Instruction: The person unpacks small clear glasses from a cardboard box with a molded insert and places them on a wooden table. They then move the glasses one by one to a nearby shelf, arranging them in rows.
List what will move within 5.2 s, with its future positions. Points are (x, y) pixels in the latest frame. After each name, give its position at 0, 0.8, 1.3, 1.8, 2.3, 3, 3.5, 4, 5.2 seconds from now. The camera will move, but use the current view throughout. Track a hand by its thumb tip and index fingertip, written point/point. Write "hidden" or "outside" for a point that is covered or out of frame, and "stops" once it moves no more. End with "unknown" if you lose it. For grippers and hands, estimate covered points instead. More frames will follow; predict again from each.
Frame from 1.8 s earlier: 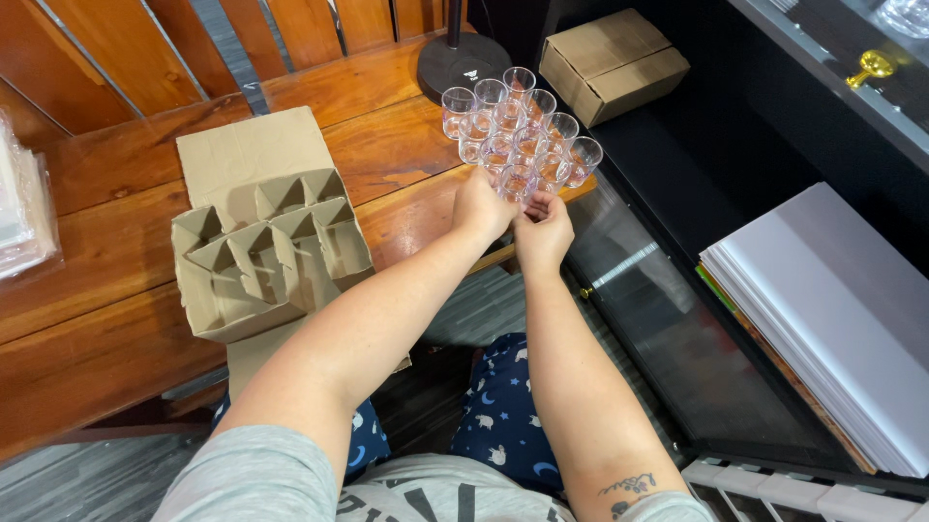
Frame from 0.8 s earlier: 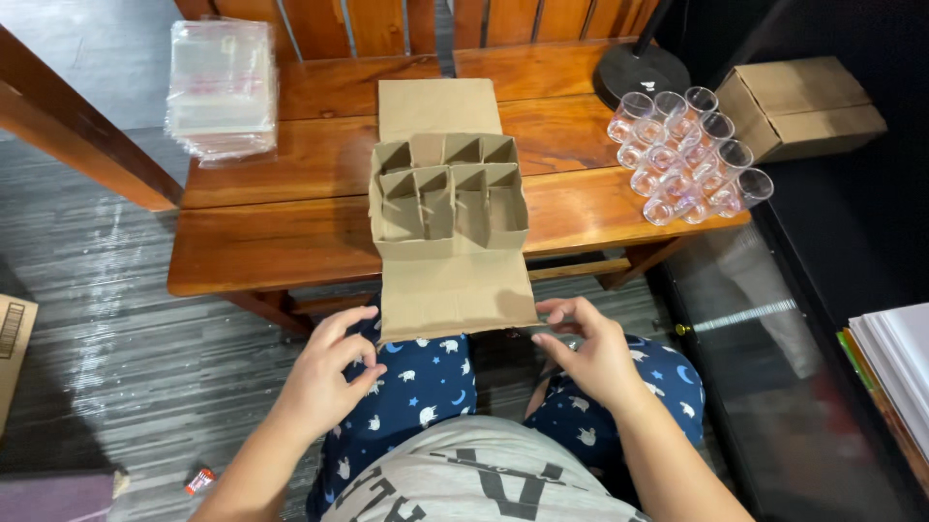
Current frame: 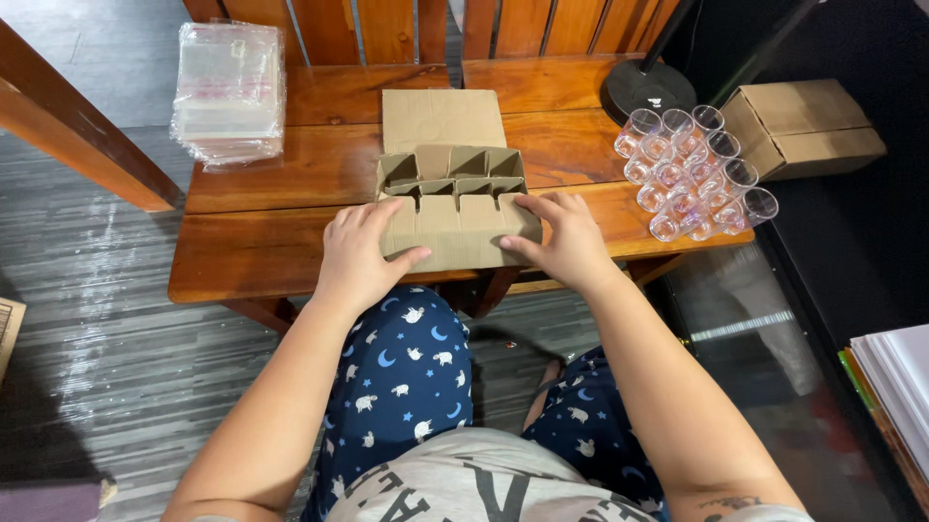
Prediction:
cardboard box with dividers: (451, 206) (452, 205) (452, 203) (452, 204) (452, 202) (450, 202) (454, 212) (454, 206) (462, 227)
left hand: (426, 252)/(401, 203) (423, 210)/(411, 221) (423, 206)/(412, 222) (424, 208)/(419, 219) (425, 213)/(418, 192) (425, 193)/(409, 171) (370, 117)/(365, 143) (362, 104)/(395, 122) (428, 221)/(390, 199)
right hand: (502, 242)/(521, 200) (497, 211)/(510, 211) (489, 205)/(496, 216) (490, 206)/(497, 215) (448, 207)/(463, 214) (457, 182)/(471, 188) (538, 122)/(524, 143) (538, 111)/(509, 121) (540, 215)/(549, 198)

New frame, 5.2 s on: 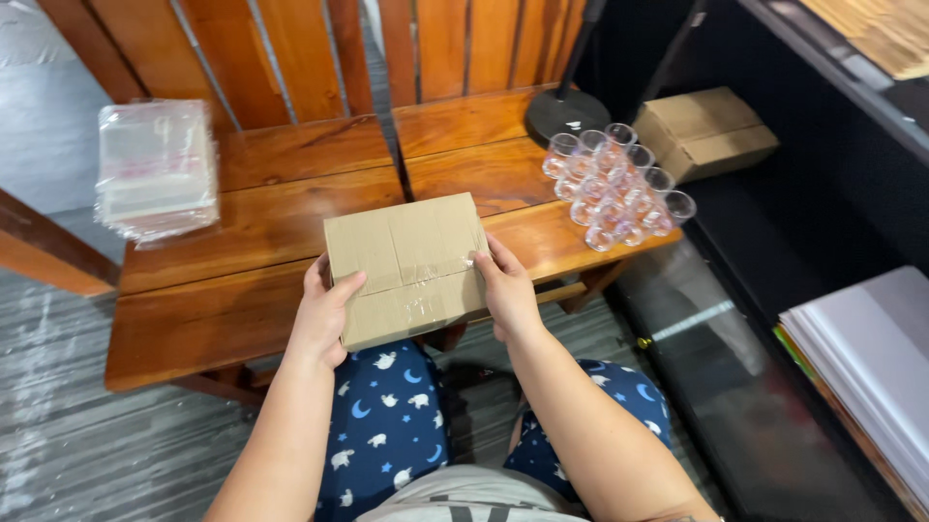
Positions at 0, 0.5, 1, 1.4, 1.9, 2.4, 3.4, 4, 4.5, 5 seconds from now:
cardboard box with dividers: (408, 270) (481, 280) (503, 225) (553, 226) (646, 197) (704, 136) (719, 111) (723, 106) stops
left hand: (366, 271)/(328, 255) (458, 292)/(403, 258) (499, 255)/(410, 250) (544, 260)/(461, 246) (578, 217)/(552, 184) (655, 135)/(629, 111) (685, 88)/(664, 76) (693, 84)/(668, 75) (695, 75)/(664, 67) (757, 247)/(757, 232)
right hand: (477, 249)/(484, 231) (594, 265)/(596, 261) (540, 335)/(558, 333) (555, 319)/(578, 318) (663, 299)/(681, 289) (709, 209)/(734, 207) (721, 159)/(731, 141) (727, 154)/(734, 138) (737, 160)/(743, 152) (707, 266)/(709, 257)

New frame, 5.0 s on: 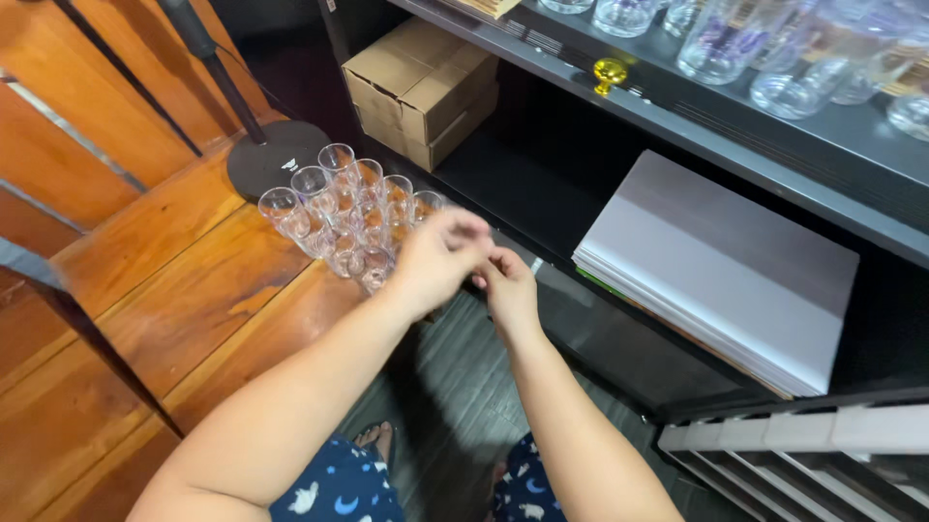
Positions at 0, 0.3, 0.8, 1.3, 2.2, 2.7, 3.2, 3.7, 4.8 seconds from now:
small clear glass: (427, 210) (427, 210) (427, 210) (426, 213) (450, 199) (462, 156) stops
left hand: (487, 241)/(482, 222) (501, 304)/(503, 298) (437, 321)/(430, 311) (465, 295)/(424, 244) (482, 228)/(437, 215) (493, 168)/(442, 162) (489, 165)/(441, 157) (492, 170)/(445, 159) (467, 313)/(414, 277)
right hand: (477, 260)/(474, 250) (499, 300)/(493, 291) (453, 313)/(455, 302) (428, 241)/(449, 198) (442, 216)/(457, 184) (450, 171)/(469, 148) (440, 157)/(465, 145) (448, 164)/(469, 144) (427, 281)/(431, 266)

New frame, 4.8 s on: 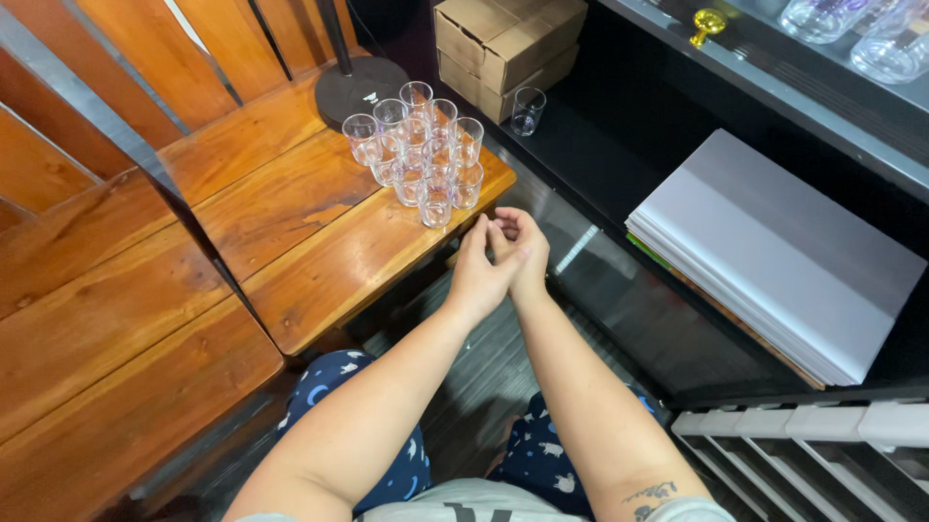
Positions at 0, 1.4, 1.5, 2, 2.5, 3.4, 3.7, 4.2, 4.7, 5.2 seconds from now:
small clear glass: (466, 184) (511, 196) (515, 199) (549, 180) (560, 134) (559, 129) (560, 129) (550, 123) stops
left hand: (531, 252)/(483, 217) (516, 219)/(490, 193) (520, 221)/(495, 198) (555, 193)/(536, 174) (564, 140)/(548, 126) (563, 134)/(548, 130) (564, 135)/(549, 130) (566, 169)/(558, 161) (508, 233)/(507, 230) (428, 229)/(416, 219)
right hand: (491, 224)/(498, 211) (496, 214)/(530, 192) (502, 219)/(535, 197) (535, 194)/(569, 174) (546, 144)/(578, 124) (555, 137)/(574, 124) (558, 136)/(578, 123) (563, 171)/(575, 162) (502, 230)/(507, 217) (452, 228)/(463, 211)

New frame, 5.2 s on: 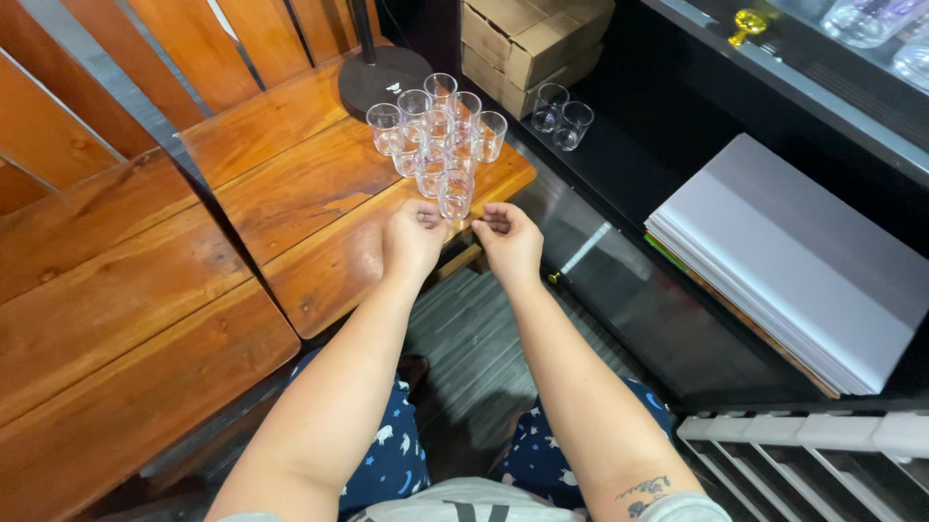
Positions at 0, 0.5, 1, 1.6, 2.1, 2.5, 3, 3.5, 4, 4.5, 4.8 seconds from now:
small clear glass: (456, 194) (458, 193) (475, 198) (559, 184) (594, 143) stops
left hand: (450, 222)/(438, 212) (459, 210)/(438, 188) (472, 215)/(456, 192) (555, 202)/(547, 174) (591, 152)/(583, 134) (593, 143)/(585, 126) (597, 141)/(586, 128) (598, 143)/(584, 130) (567, 178)/(559, 167) (445, 190)/(437, 183) (408, 188)/(389, 166)
right hand: (474, 223)/(486, 207) (449, 212)/(468, 184) (467, 215)/(487, 190) (553, 202)/(579, 183) (587, 154)/(609, 140) (588, 149)/(609, 137) (590, 146)/(612, 134) (589, 149)/(617, 137) (562, 180)/(582, 165) (468, 197)/(479, 183) (422, 202)/(442, 177)

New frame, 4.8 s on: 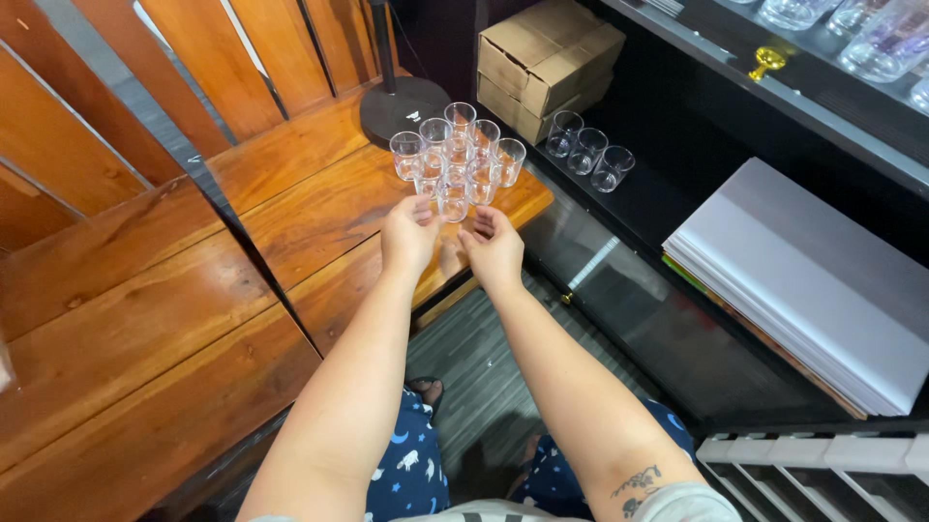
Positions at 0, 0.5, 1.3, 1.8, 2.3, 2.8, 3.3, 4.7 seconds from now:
small clear glass: (453, 199) (454, 203) (497, 213) (599, 215) (635, 193) (642, 181) (649, 178) (654, 187)
left hand: (446, 218)/(428, 197) (451, 218)/(437, 197) (492, 231)/(480, 208) (600, 233)/(594, 207) (629, 207)/(625, 188) (640, 193)/(634, 177) (639, 196)/(635, 188) (495, 212)/(479, 189)
right hand: (459, 231)/(478, 208) (450, 224)/(469, 202) (492, 231)/(517, 212) (594, 237)/(624, 219) (619, 224)/(657, 197) (623, 213)/(662, 190) (625, 214)/(659, 193) (498, 210)/(521, 183)

